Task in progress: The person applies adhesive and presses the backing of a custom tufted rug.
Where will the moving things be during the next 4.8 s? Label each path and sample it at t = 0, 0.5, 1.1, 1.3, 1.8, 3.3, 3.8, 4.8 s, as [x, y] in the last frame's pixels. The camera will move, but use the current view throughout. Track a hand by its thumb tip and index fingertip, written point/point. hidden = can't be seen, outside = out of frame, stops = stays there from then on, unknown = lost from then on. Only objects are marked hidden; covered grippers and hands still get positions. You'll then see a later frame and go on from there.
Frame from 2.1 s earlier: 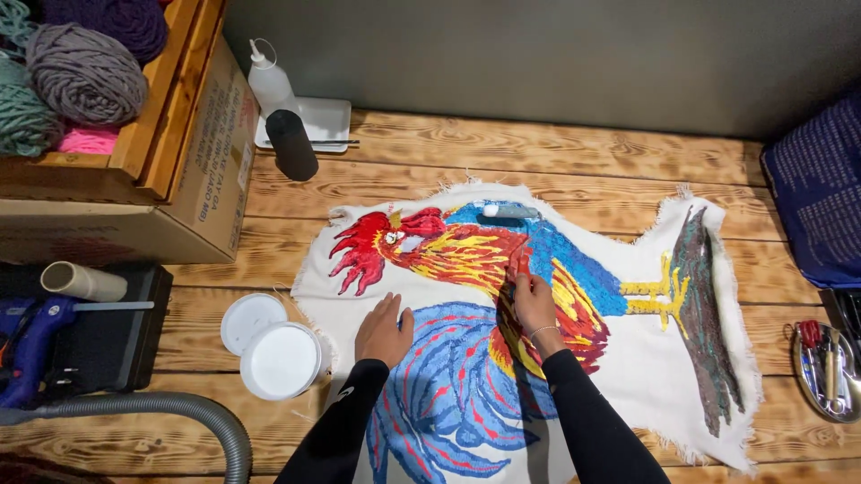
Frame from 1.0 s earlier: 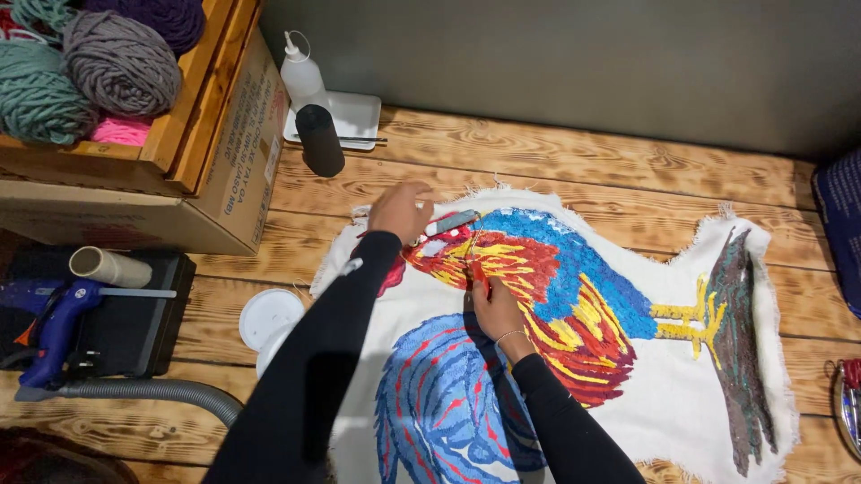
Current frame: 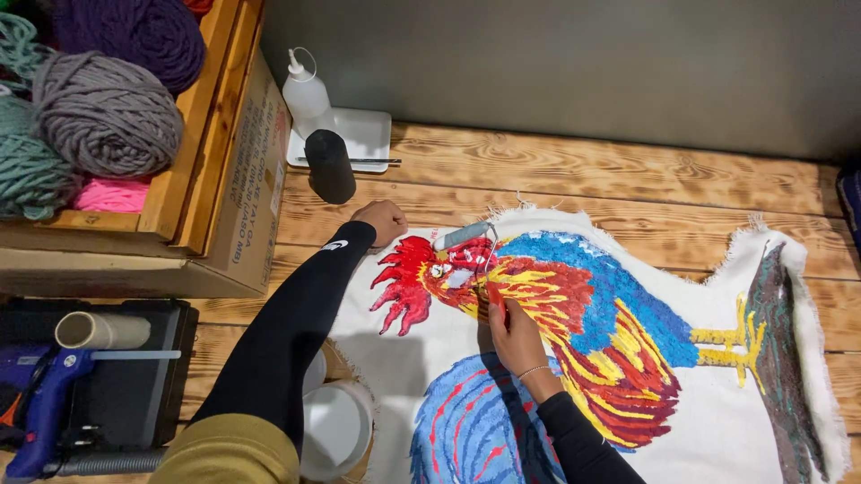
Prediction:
small glue roller with red handle: [484, 269] [486, 268] [479, 270] [481, 272] [471, 277] [460, 292] [469, 287] [479, 261]
left hand: [404, 230]/[402, 231] [402, 227]/[400, 233] [400, 227]/[399, 235] [400, 226]/[398, 235] [399, 226]/[397, 234] [370, 221]/[374, 219] [381, 240]/[375, 245] [380, 236]/[378, 238]
right hand: [493, 307]/[498, 304] [496, 308]/[503, 315] [489, 307]/[493, 310] [492, 308]/[496, 311] [487, 312]/[490, 312] [481, 326]/[488, 332] [497, 315]/[499, 313] [515, 272]/[521, 273]

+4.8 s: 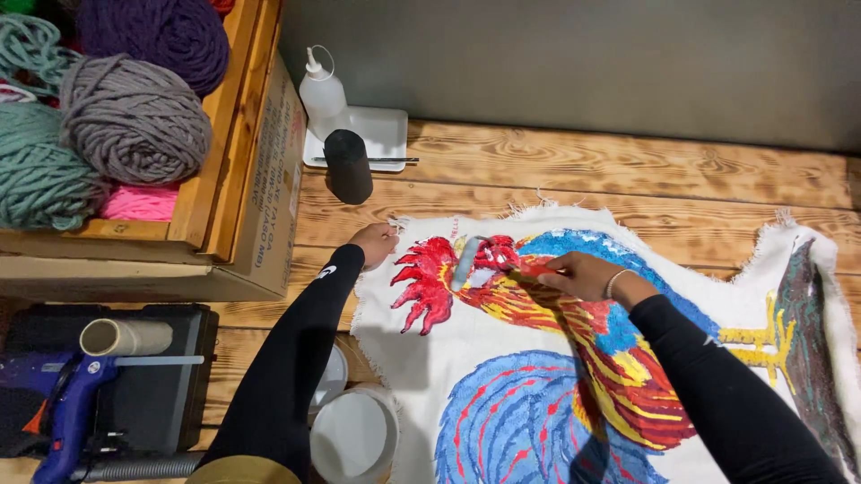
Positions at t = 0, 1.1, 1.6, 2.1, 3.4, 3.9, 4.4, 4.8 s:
small glue roller with red handle: [500, 268] [541, 274] [522, 275] [520, 263] [513, 261] [512, 265] [510, 266] [501, 269]
right hand: [539, 279]/[544, 279] [591, 282]/[594, 281] [590, 281]/[556, 267] [580, 273]/[554, 258] [558, 273]/[549, 261] [559, 282]/[544, 262] [541, 270]/[540, 263] [537, 271]/[543, 265]

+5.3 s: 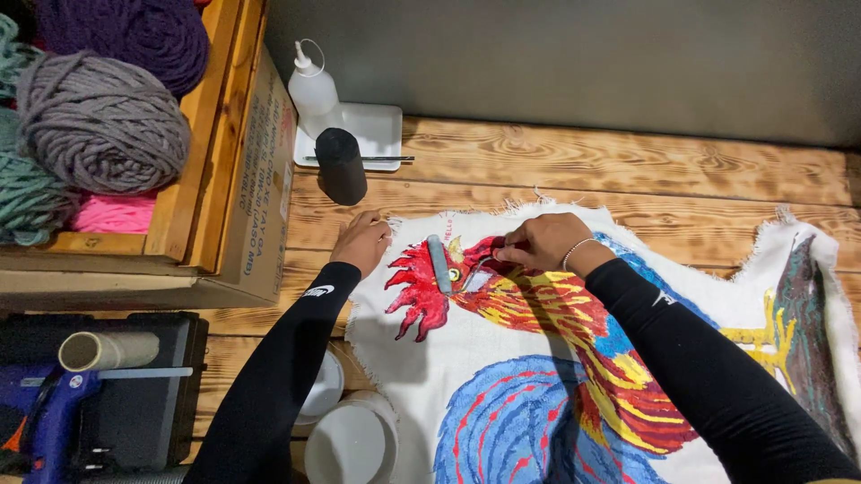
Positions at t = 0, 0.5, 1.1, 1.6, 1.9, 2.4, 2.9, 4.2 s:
small glue roller with red handle: [472, 262] [448, 261] [462, 263] [448, 270] [486, 273] [441, 367] [396, 432] [478, 318]
left hand: [389, 241]/[388, 237] [388, 241]/[386, 239] [389, 242]/[387, 240] [388, 242]/[387, 240] [389, 241]/[387, 240] [374, 269]/[373, 247] [343, 298]/[343, 276] [370, 282]/[365, 262]
right hand: [498, 259]/[512, 257] [472, 256]/[489, 240] [489, 263]/[511, 254] [478, 275]/[494, 267] [512, 275]/[527, 267] [493, 387]/[493, 415] [440, 440]/[452, 464] [512, 329]/[492, 375]

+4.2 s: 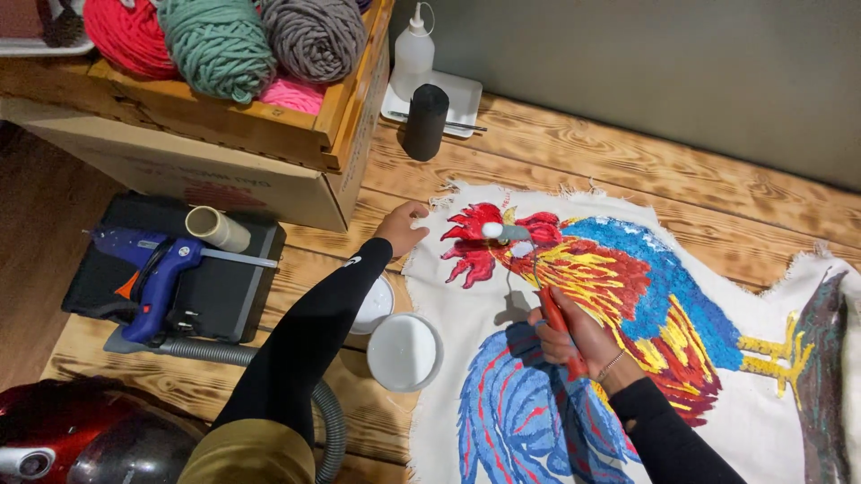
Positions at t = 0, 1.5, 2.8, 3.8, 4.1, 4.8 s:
small glue roller with red handle: [530, 272] [485, 249] [497, 241] [488, 252] [494, 254] [517, 261]
left hand: [428, 232]/[425, 215] [420, 261]/[430, 224] stops
right hand: [559, 287]/[535, 322] [498, 267]/[496, 301] [509, 255]/[504, 289] [497, 267]/[497, 303] [506, 270]/[503, 305] [533, 276]/[528, 311]

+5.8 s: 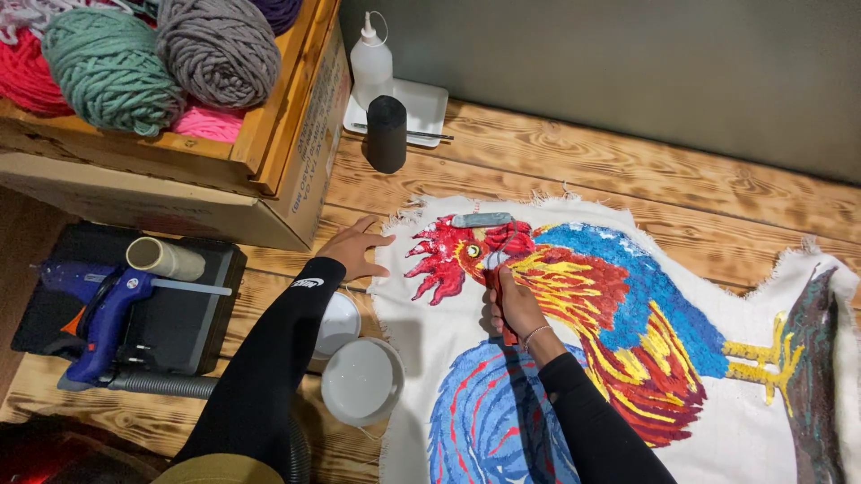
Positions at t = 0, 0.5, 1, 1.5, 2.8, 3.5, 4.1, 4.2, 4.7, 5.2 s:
small glue roller with red handle: [495, 255] [494, 265] [471, 273] [480, 276] [510, 277] [512, 275] [525, 279] [510, 268] [492, 260] [493, 258]
right hand: [505, 267]/[495, 300] [506, 281]/[501, 314] [480, 286]/[479, 322] [493, 288]/[493, 326] [522, 288]/[517, 324] [525, 286]/[528, 323] [549, 286]/[570, 325] [528, 277]/[546, 316] [511, 267]/[539, 305] [519, 265]/[550, 293]

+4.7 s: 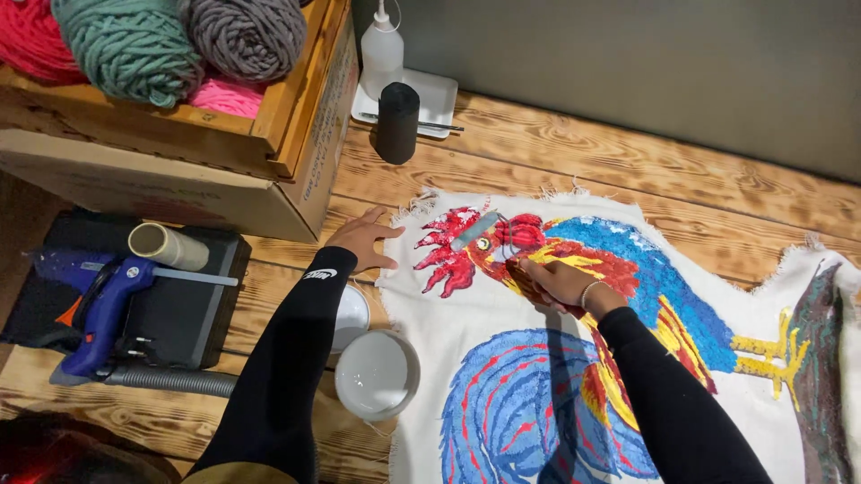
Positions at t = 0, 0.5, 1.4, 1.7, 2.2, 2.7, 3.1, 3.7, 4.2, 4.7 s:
small glue roller with red handle: [503, 253] [503, 251] [496, 249] [498, 255] [470, 257] [470, 276] [473, 282] [470, 258] [465, 252] [480, 270]
left hand: [395, 271]/[404, 231] [395, 272]/[406, 233] [396, 269]/[408, 228] [396, 270]/[408, 230] [394, 272]/[408, 231] [395, 271]/[406, 230] [395, 271]/[406, 230] [394, 271]/[406, 231] [394, 270]/[406, 230] [397, 252]/[401, 232]
right hand: [523, 260]/[549, 298] [530, 258]/[560, 286] [520, 255]/[558, 278] [523, 263]/[557, 284] [492, 269]/[518, 296] [488, 288]/[516, 327] [487, 297]/[504, 344] [487, 274]/[506, 305] [484, 264]/[505, 301] [499, 289]/[513, 326]

